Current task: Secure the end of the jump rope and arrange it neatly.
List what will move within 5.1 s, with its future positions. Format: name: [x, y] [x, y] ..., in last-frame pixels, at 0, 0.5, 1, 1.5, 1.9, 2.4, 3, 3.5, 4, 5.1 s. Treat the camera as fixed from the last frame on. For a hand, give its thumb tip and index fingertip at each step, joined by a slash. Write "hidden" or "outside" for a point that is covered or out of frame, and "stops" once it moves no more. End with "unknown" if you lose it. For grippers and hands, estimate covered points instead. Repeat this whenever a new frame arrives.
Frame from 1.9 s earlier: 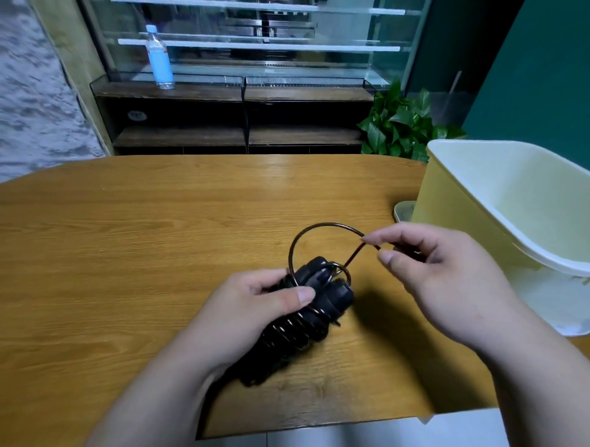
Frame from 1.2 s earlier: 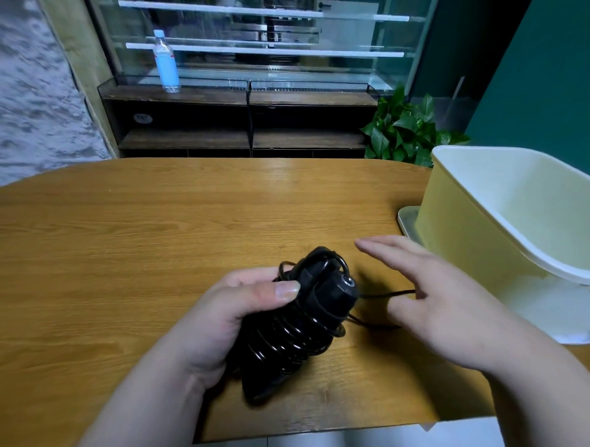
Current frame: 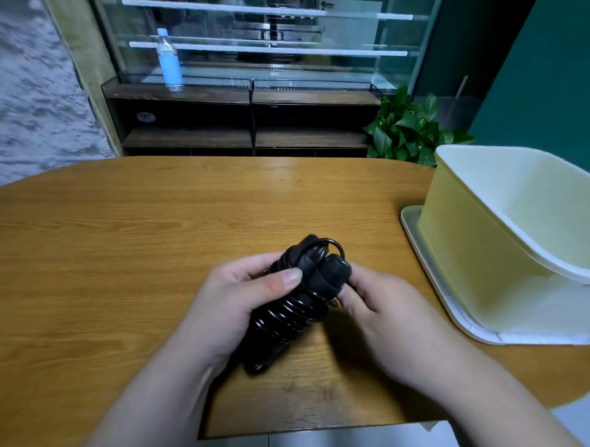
black jump rope: [295, 302] [280, 276] [290, 292] [292, 295] [309, 297] [321, 280] [325, 278] [325, 310] [324, 320] [323, 328]
left hand: [296, 283]/[308, 262] [276, 250]/[273, 239] [293, 262]/[289, 258] [297, 263]/[291, 259] [312, 268]/[309, 264] [326, 274]/[328, 269] [334, 286]/[316, 267] [321, 286]/[305, 284] [316, 302]/[312, 285] [312, 288]/[318, 302]
right hand: [331, 282]/[326, 286] [325, 298]/[311, 265] [331, 347]/[317, 352] [316, 300]/[326, 306] [358, 255]/[342, 250] [352, 279]/[342, 279] [356, 281]/[357, 301] [332, 288]/[338, 313] [336, 295]/[337, 308] [335, 299]/[341, 251]

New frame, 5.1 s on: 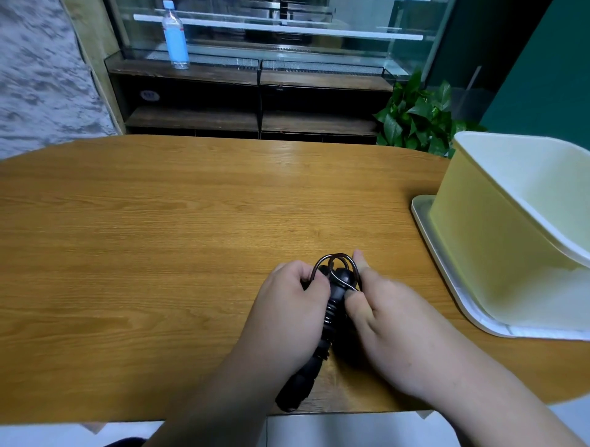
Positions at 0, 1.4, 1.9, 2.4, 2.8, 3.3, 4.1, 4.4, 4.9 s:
black jump rope: [332, 313] [363, 300] [361, 311] [355, 317] [342, 309] [337, 315] [331, 309] [336, 310] [325, 315]
left hand: [322, 273]/[327, 287] [353, 288]/[349, 284] [345, 290]/[344, 297] [348, 288]/[336, 299] [335, 270]/[333, 287] [317, 265]/[329, 277] [309, 256]/[323, 263] [313, 261]/[329, 268] [311, 258]/[290, 240]
right hand: [346, 285]/[353, 236] [365, 297]/[358, 243] unknown

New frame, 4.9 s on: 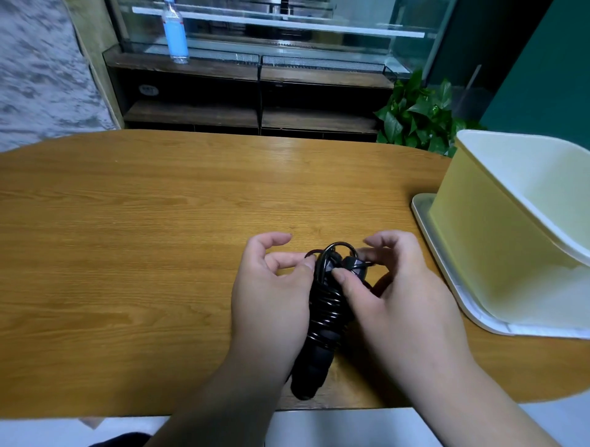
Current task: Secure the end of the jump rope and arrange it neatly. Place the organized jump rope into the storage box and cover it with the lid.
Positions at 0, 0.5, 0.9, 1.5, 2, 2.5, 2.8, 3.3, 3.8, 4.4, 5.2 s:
black jump rope: [327, 312] [337, 293] [348, 285] [346, 290] [344, 290] [348, 287] [349, 287] [348, 314] [360, 303] [353, 297] hidden
left hand: [314, 254]/[293, 236] [304, 256]/[297, 237] [318, 264]/[320, 253] [316, 274]/[321, 271] [306, 280]/[312, 275] [316, 266]/[314, 274] [329, 251]/[323, 281] [325, 257]/[316, 285] [325, 256]/[310, 277] [312, 243]/[323, 255] [525, 198]/[514, 217]
right hand: [332, 272]/[365, 246] [313, 315]/[355, 225] [313, 303]/[377, 218] [313, 313]/[350, 248] [319, 310]/[353, 261] [324, 307]/[353, 253] [322, 304]/[351, 252] [319, 282]/[374, 225] [346, 267]/[365, 229] [353, 278]/[344, 248] outside

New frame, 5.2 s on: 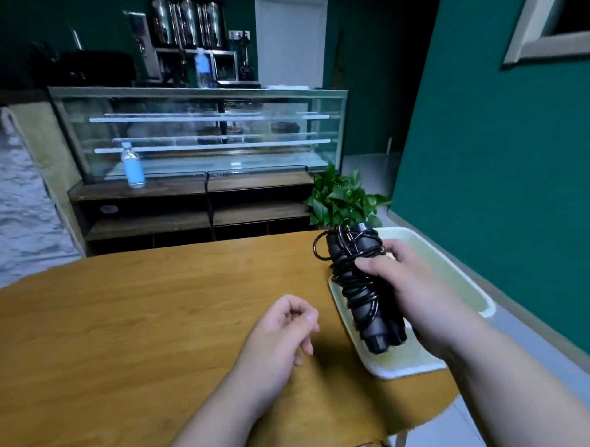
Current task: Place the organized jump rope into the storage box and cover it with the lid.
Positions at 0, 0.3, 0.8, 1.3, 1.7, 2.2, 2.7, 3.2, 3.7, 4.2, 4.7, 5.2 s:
black jump rope: [364, 289] [466, 222] [403, 254] [395, 259] [298, 304] [298, 304] [298, 304] [298, 304] [298, 304] [298, 304] [298, 304] hidden
cream plastic storage box: [419, 318] [419, 318] [419, 318] [407, 295] [409, 289] [335, 283] [261, 293] [259, 312] [263, 315] [272, 306] [242, 340] [242, 340]
pale gray box lid: [370, 347] [370, 347] [370, 347] [370, 347] [370, 347] [370, 347] [370, 347] [370, 347] [393, 316] [400, 265] [351, 211] [269, 272]
left hand: [316, 315]/[318, 322] [397, 294]/[390, 296] [423, 307]/[417, 301] [447, 329]/[427, 318] [435, 319]/[440, 318] [278, 288]/[284, 289] [207, 331]/[202, 325] [198, 343]/[197, 351] [281, 358]/[287, 318] [309, 317]/[315, 292] [269, 283]/[263, 245] [228, 325]/[220, 281]
right hand: [356, 264]/[361, 249] [408, 234]/[416, 226] [383, 274]/[376, 260] [385, 267]/[364, 254] [459, 257]/[420, 267] [395, 276]/[407, 269] [305, 306]/[323, 302] [303, 330]/[321, 324] [370, 377]/[384, 370] [437, 266]/[438, 277] [432, 188]/[449, 198] [330, 216]/[329, 226]

